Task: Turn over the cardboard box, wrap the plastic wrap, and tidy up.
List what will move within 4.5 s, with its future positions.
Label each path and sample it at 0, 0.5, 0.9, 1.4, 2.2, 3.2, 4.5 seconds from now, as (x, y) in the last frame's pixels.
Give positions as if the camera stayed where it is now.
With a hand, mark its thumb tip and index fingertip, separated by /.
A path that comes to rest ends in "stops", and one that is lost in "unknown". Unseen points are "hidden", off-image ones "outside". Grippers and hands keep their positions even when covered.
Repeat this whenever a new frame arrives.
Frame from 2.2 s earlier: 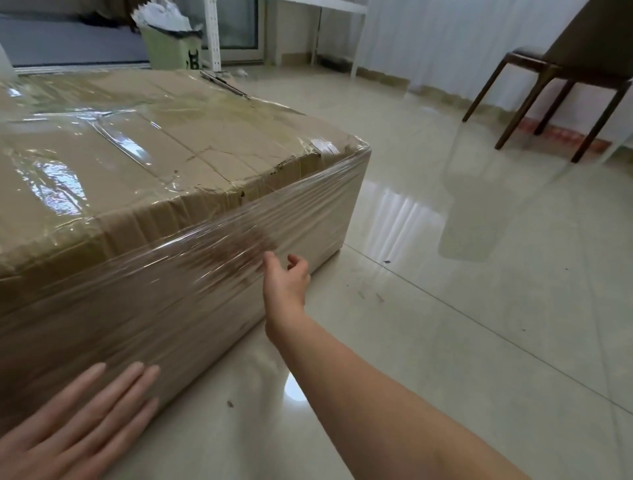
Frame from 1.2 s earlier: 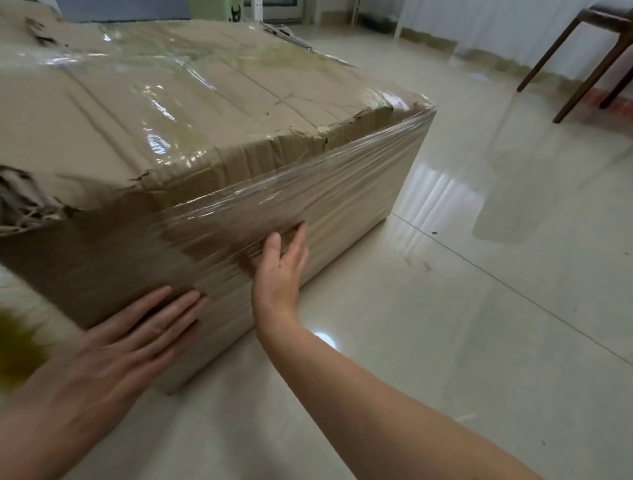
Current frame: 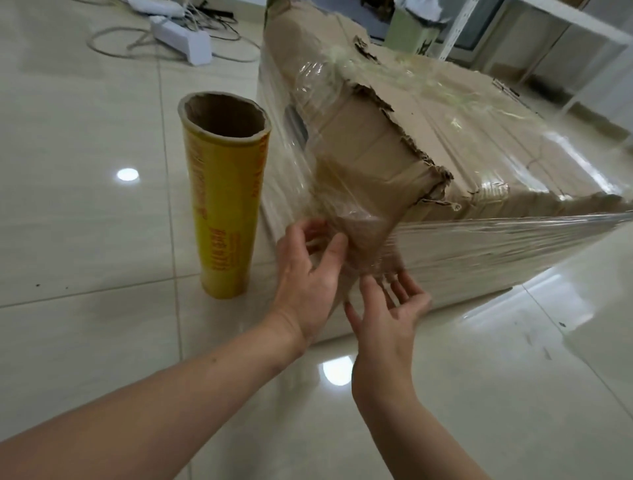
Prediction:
yellow roll of plastic wrap: (226, 196) (226, 196) (226, 196) (229, 182) (200, 178) (216, 153) (222, 100)
left hand: (347, 233)/(334, 219) (319, 225)/(322, 214) (94, 176)/(102, 199) (138, 25)/(125, 30) (139, 71)/(140, 58) (171, 59)/(168, 42) (184, 26)/(179, 15)
right hand: (361, 273)/(391, 265) (327, 271)/(322, 248) (296, 76)/(284, 41) (235, 72)/(257, 99) (208, 112)/(207, 130) (223, 87)/(218, 105) (211, 28)/(201, 40)

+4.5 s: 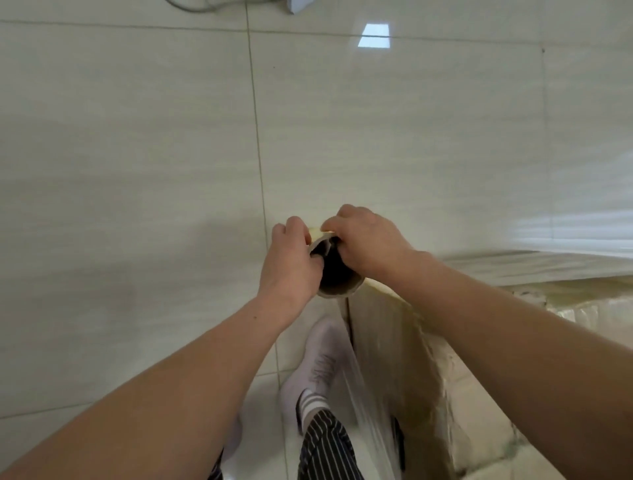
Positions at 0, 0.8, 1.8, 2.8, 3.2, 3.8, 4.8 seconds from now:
yellow roll of plastic wrap: (334, 263) (377, 221) (414, 232) (415, 231) (434, 221) (452, 230) (375, 203)
left hand: (311, 249)/(307, 236) (379, 200)/(382, 186) (430, 176)/(437, 167) (465, 169)/(484, 173) (481, 160)/(498, 156) (501, 172)/(520, 171) (428, 153)/(445, 150)
right hand: (341, 235)/(325, 220) (418, 190)/(407, 172) (458, 205)/(467, 192) (470, 205)/(465, 201) (487, 193)/(478, 189) (498, 219)/(486, 211) (423, 220)/(405, 226)

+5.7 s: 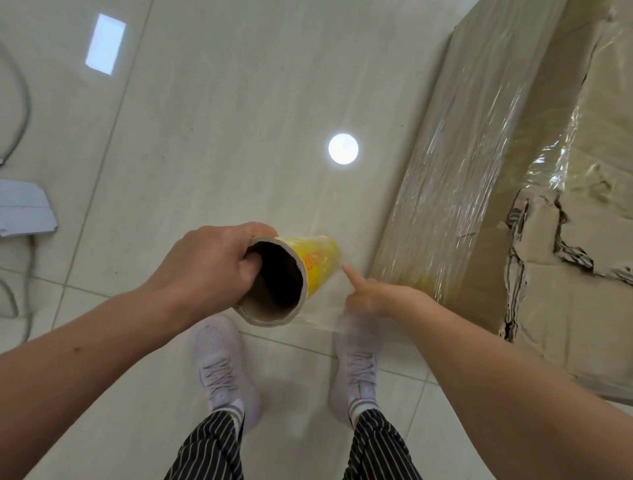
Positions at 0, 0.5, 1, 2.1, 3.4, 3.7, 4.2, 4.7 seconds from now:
yellow roll of plastic wrap: (295, 272) (291, 284) (285, 287) (295, 194) (398, 81) (375, 83) (408, 60) (445, 76)
left hand: (253, 244)/(284, 229) (255, 261)/(282, 233) (255, 261)/(282, 235) (254, 184)/(272, 171) (361, 75)/(371, 55) (338, 81)/(343, 54) (373, 60)/(373, 33) (419, 51)/(413, 44)
right hand: (352, 301)/(344, 264) (339, 257)/(339, 258) (332, 255)/(329, 256) (345, 171)/(337, 185) (449, 76)/(429, 84) (351, 184)/(350, 173) (415, 167)/(395, 176) (371, 224)/(379, 187)

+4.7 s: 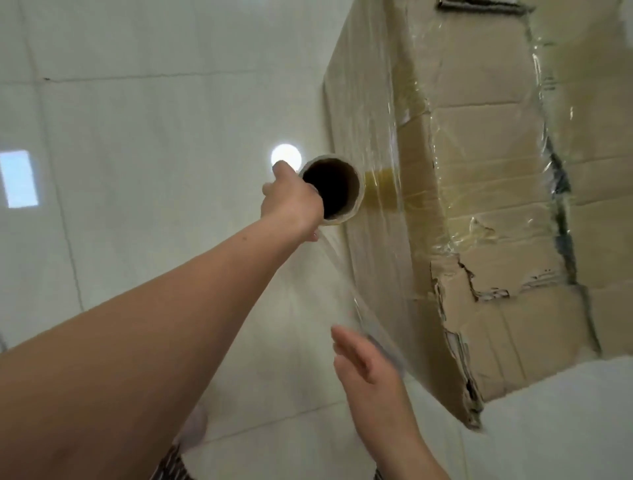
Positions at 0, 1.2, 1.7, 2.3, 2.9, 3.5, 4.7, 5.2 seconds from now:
yellow roll of plastic wrap: (330, 190) (328, 175) (328, 175) (328, 175) (328, 175) (333, 174) (243, 137) (245, 142)
left hand: (301, 190)/(293, 175) (346, 270)/(340, 247) (369, 278)/(364, 271) (355, 263)/(355, 261) (289, 216)/(291, 207) (289, 171)/(302, 168) (255, 183)/(253, 152) (351, 167)/(355, 145)
right hand: (333, 354)/(324, 329) (510, 400)/(487, 378) (518, 372)/(491, 337) (424, 379)/(426, 353) (371, 258)/(363, 240) (390, 222)/(391, 222) (375, 194)/(362, 187) (372, 193)/(363, 187)

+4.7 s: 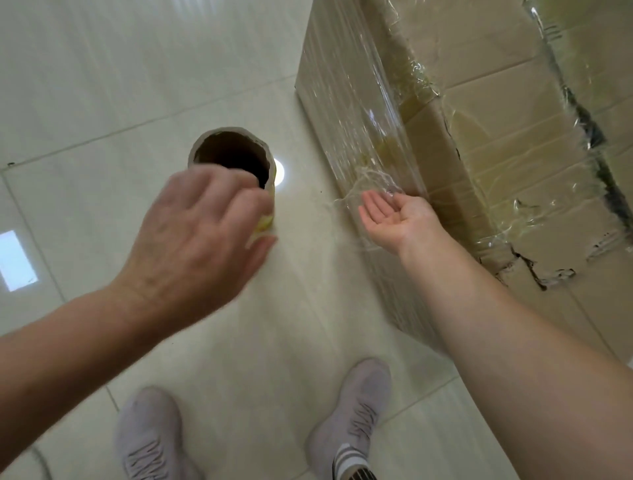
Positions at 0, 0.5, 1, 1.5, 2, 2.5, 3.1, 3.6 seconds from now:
left hand: (268, 227)/(258, 194) (355, 173)/(352, 149) (341, 132)/(353, 133) (350, 233)/(340, 217) (390, 204)/(368, 202) (361, 166)/(346, 167) (418, 255)/(397, 250) (378, 203)/(370, 198)
right hand: (389, 196)/(371, 191) (385, 196)/(373, 191) (370, 191)/(364, 183) (361, 173)/(337, 144) (399, 211)/(367, 159) (395, 175)/(364, 144) (428, 246)/(388, 189) (398, 152)/(376, 113)

